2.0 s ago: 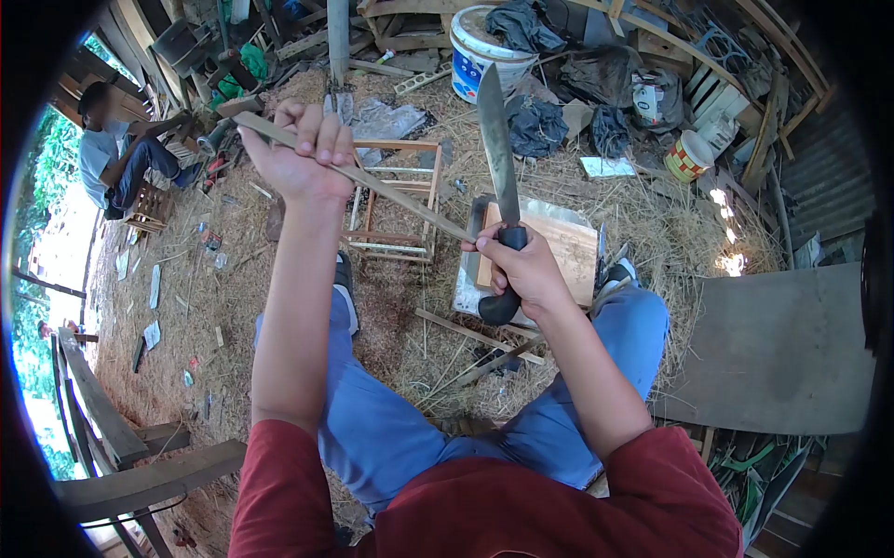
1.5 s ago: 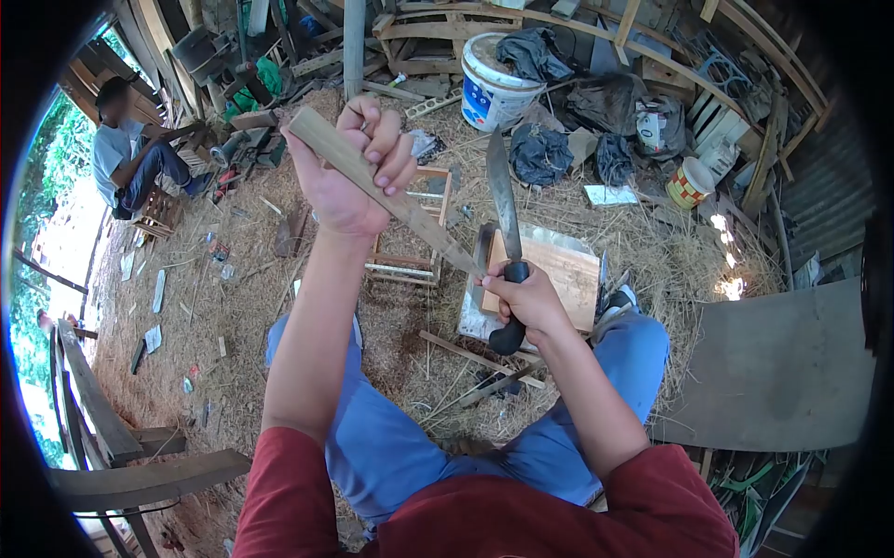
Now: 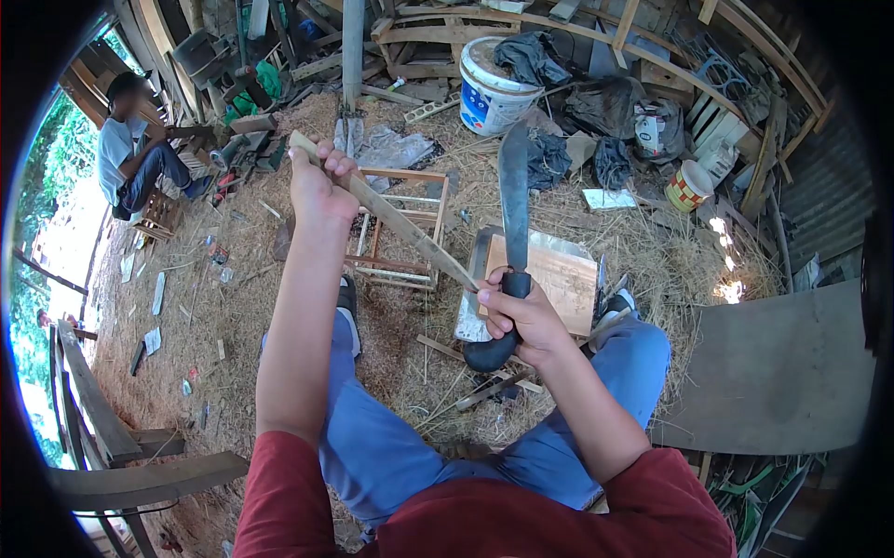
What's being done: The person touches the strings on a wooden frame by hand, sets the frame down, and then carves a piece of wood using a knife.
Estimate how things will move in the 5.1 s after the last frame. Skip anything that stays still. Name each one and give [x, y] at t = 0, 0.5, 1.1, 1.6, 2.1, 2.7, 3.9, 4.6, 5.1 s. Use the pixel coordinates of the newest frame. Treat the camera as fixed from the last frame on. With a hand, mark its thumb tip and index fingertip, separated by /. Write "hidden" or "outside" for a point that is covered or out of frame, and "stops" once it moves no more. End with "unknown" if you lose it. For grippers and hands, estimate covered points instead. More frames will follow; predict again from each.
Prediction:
large knife with black handle: [515, 244] [512, 246] [585, 219] [555, 217] [471, 251] [474, 263] [479, 263] [485, 260] [527, 227]
flat pointed wooden strip: [387, 212] [383, 201] [437, 188] [415, 217] [402, 213] [411, 238] [400, 237] [400, 236] [450, 257]
left hand: [291, 147]/[315, 141] [292, 120]/[318, 122] [386, 162]/[397, 158] [350, 208]/[355, 210] [392, 204]/[390, 194] [407, 262]/[412, 254] [392, 265]/[391, 264] [392, 275]/[395, 283] [404, 278]/[401, 278]
right hand: [483, 296]/[495, 283] [475, 301]/[487, 286] [546, 248]/[557, 245] [520, 237]/[530, 235] [441, 289]/[453, 283] [453, 297]/[461, 296] [464, 293]/[467, 292] [469, 290]/[470, 292] [500, 261]/[512, 263]

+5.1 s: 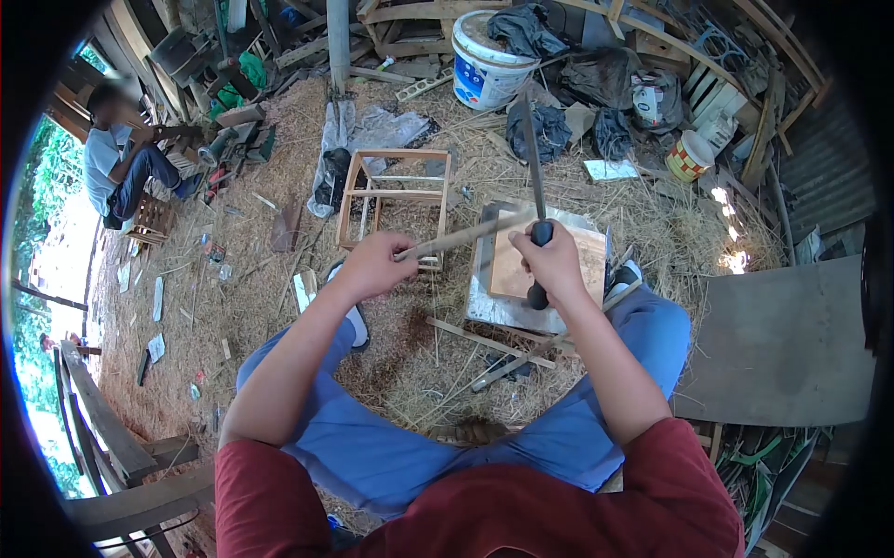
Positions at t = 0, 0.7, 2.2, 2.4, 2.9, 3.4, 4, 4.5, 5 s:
large knife with black handle: [539, 202] [534, 205] [528, 270] [527, 263] [531, 264] [558, 213] [535, 247] [533, 268] [528, 268]
flat pointed wooden strip: [461, 237] [454, 208] [482, 260] [483, 256] [480, 255] [479, 253] [473, 250] [479, 259] [486, 259]
left hand: [415, 262]/[411, 262] [404, 160]/[404, 163] [476, 264]/[469, 267] [472, 264]/[469, 265] [474, 263]/[473, 261] [483, 262]/[478, 262] [484, 255]/[471, 256] [484, 264]/[474, 264] [488, 265]/[475, 266]
right hand: [514, 238]/[526, 240] [505, 253]/[518, 249] [533, 288]/[541, 303] [535, 283]/[541, 300] [538, 279]/[541, 296] [568, 242]/[553, 271] [546, 263]/[544, 294] [540, 280]/[539, 311] [534, 284]/[542, 310]

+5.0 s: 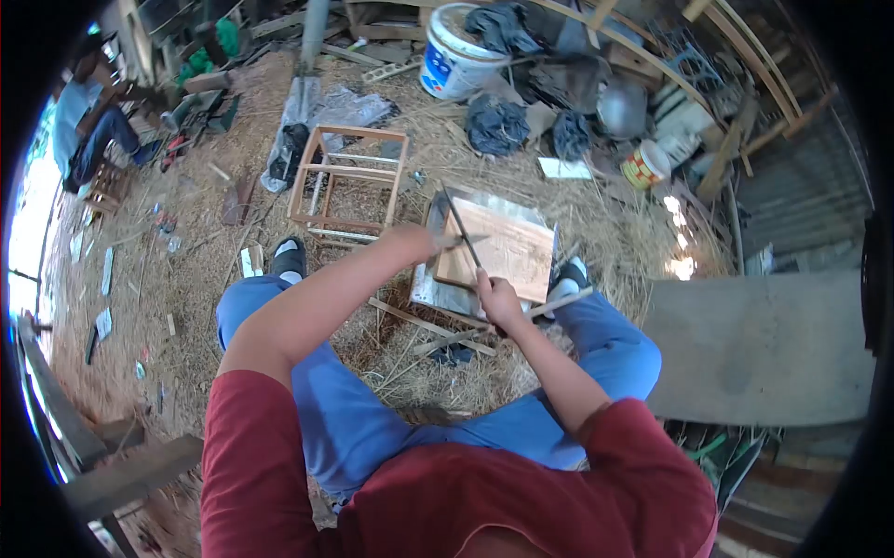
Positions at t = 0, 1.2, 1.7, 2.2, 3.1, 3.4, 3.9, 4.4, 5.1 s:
large knife with black handle: [474, 254] [475, 243] [476, 246] [522, 185] [479, 243] [476, 241] [512, 185] [482, 251] [478, 257]
flat pointed wooden strip: [433, 241] [436, 239] [435, 241] [433, 237] [438, 235] [434, 235] [441, 233] [437, 243] [438, 221]
left hand: [435, 247]/[422, 247] [437, 237]/[424, 242] [438, 241]/[423, 248] [437, 236]/[422, 243] [440, 231]/[417, 249] [439, 237]/[416, 248] [443, 238]/[428, 241] [438, 248]/[422, 253] [426, 178]/[431, 201]
right hand: [479, 270]/[486, 296] [483, 261]/[483, 285] [487, 262]/[488, 279] [520, 225]/[504, 252] [486, 260]/[484, 288] [482, 258]/[485, 285] [512, 215]/[501, 237] [489, 268]/[492, 293] [481, 269]/[472, 302]

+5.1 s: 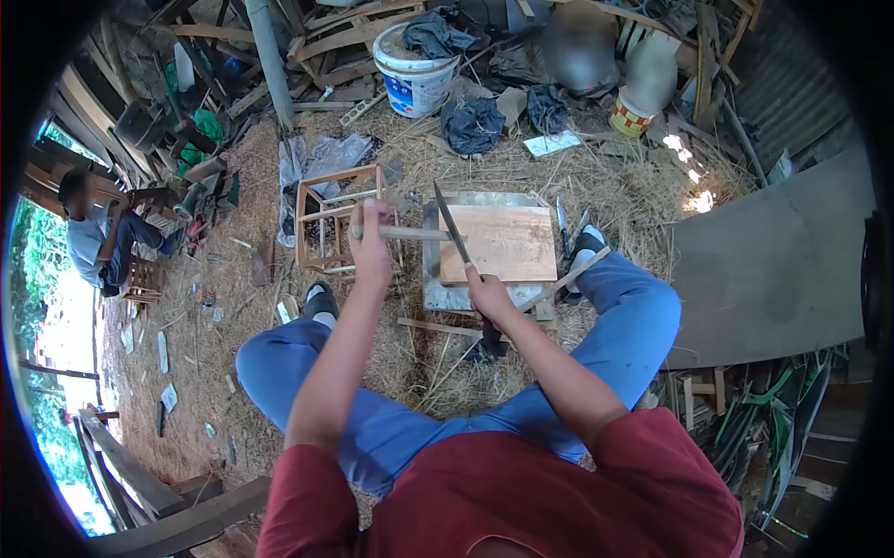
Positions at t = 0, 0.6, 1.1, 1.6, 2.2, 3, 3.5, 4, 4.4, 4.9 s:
large knife with black handle: [464, 254] [470, 257] [497, 222] [500, 191] [497, 185] [464, 266] [482, 206] [478, 246] [472, 241] [468, 248]
left hand: [381, 200]/[394, 217] [382, 197]/[396, 232] [379, 206]/[383, 236] [373, 211]/[374, 236] [364, 216]/[367, 241] [383, 214]/[385, 237] [363, 220]/[371, 239] [346, 222]/[357, 225] [362, 212]/[363, 210] [351, 210]/[365, 226]
right hand: [469, 264]/[472, 297] [476, 269]/[477, 298] [497, 245]/[489, 264] [497, 217]/[485, 246] [495, 218]/[483, 251] [474, 276]/[479, 291] [486, 234]/[479, 265] [484, 251]/[479, 281] [478, 248]/[474, 277] [473, 256]/[473, 286]

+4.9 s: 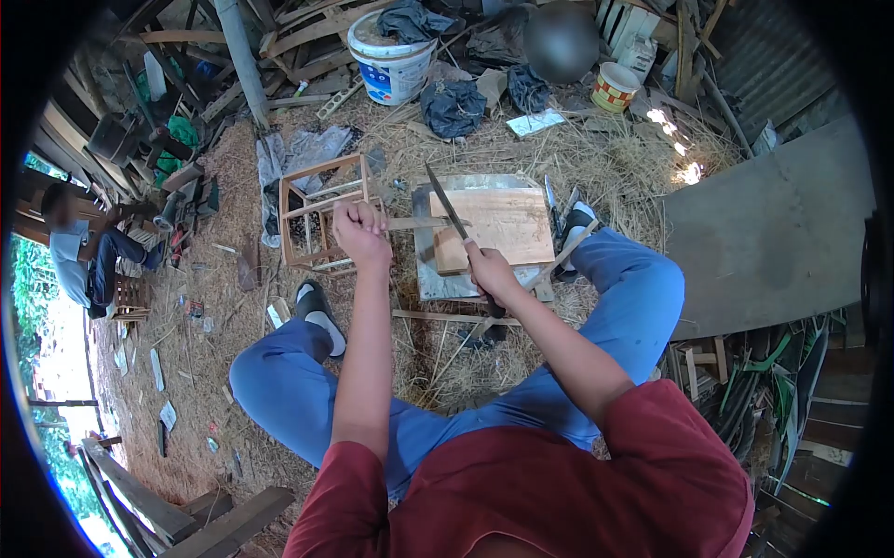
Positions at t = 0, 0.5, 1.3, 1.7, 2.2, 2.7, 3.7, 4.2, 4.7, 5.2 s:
large knife with black handle: [462, 232] [460, 235] [474, 223] [498, 221] [473, 207] [493, 219] [492, 206] [453, 174] [469, 210] [463, 208]
flat pointed wooden strip: [404, 223] [419, 219] [450, 216] [474, 203] [462, 201] [497, 196] [478, 190] [478, 199] [474, 204] [469, 203]
left hand: [339, 201]/[354, 216] [370, 198]/[382, 213] [428, 195]/[433, 207] [468, 159]/[470, 174] [447, 170]/[451, 182] [494, 164]/[495, 177] [462, 150]/[470, 162] [464, 175]/[468, 189] [450, 192]/[446, 206] [451, 188]/[446, 200]
right hand: [469, 239]/[471, 270] [466, 244]/[477, 267] [486, 242]/[503, 255] [507, 238]/[524, 249] [481, 225]/[485, 251] [493, 225]/[505, 242] [501, 222]/[505, 244] [483, 221]/[482, 235] [484, 226]/[487, 247] [483, 235]/[489, 255]

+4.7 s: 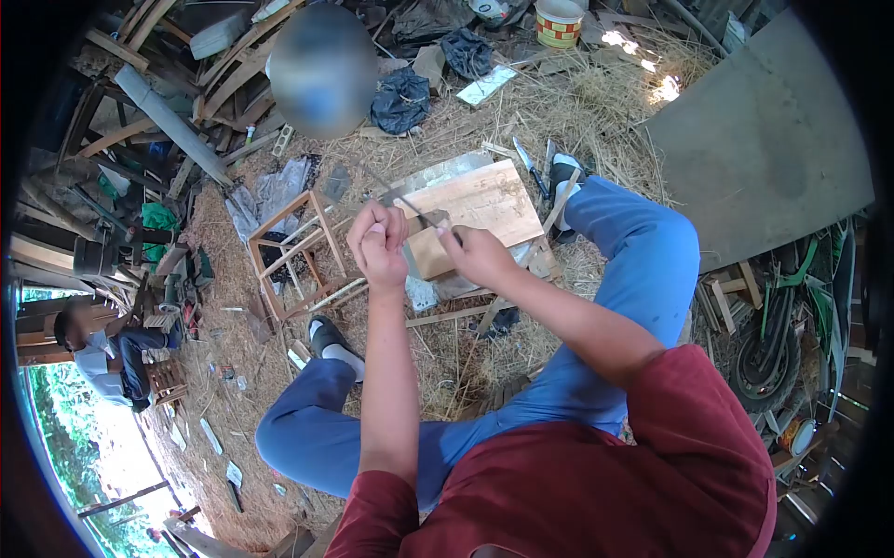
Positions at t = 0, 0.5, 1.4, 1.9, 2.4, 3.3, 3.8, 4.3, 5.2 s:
large knife with black handle: [423, 218] [418, 217] [408, 230] [405, 210] [452, 211] [420, 200] [452, 236] [437, 227] [416, 216]
flat pointed wooden strip: [409, 223] [405, 223] [397, 231] [388, 204] [417, 205] [375, 260] [388, 258] [372, 269] [376, 282]
left hand: [378, 222]/[381, 236] [379, 216]/[381, 228] [346, 229]/[354, 237] [321, 182]/[333, 193] [385, 175]/[398, 188] [314, 260]/[329, 261] [319, 258]/[349, 264] [300, 276]/[337, 280] [309, 290]/[339, 291]
right hand: [441, 231]/[457, 247] [445, 239]/[462, 254] [430, 249]/[452, 260] [432, 231]/[448, 250] [460, 221]/[467, 255] [435, 222]/[451, 249] [464, 251]/[482, 270] [447, 232]/[457, 265] [432, 241]/[435, 262]

